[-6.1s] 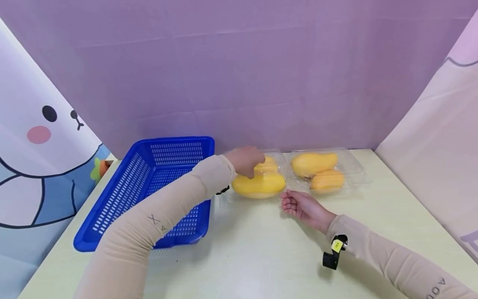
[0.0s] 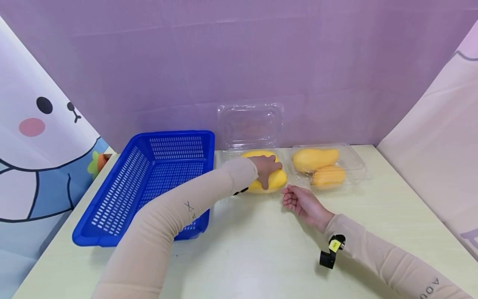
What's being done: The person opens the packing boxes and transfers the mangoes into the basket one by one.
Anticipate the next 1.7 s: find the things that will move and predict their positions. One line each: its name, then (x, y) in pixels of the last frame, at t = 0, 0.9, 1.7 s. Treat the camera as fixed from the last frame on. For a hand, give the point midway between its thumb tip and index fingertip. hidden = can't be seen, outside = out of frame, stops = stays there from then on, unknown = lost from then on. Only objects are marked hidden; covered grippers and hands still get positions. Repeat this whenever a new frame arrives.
yellow mango: (264, 180) (264, 179) (269, 165)
left hand: (273, 179) (273, 178) (279, 165)

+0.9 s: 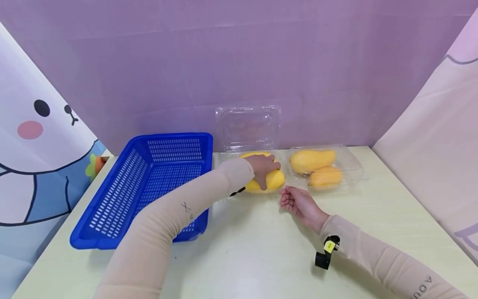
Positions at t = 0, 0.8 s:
yellow mango: (262, 180) (267, 167)
left hand: (271, 180) (276, 166)

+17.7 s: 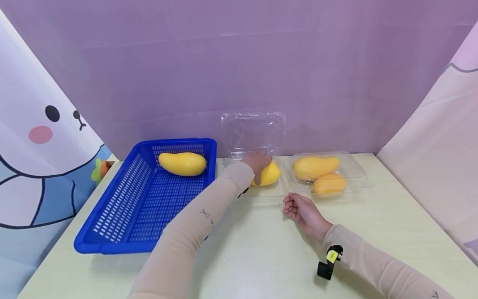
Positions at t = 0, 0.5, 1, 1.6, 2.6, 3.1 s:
yellow mango: (260, 173) (259, 174) (259, 171) (258, 168) (253, 161) (249, 154)
left hand: (262, 173) (262, 174) (262, 171) (262, 167) (256, 160) (253, 154)

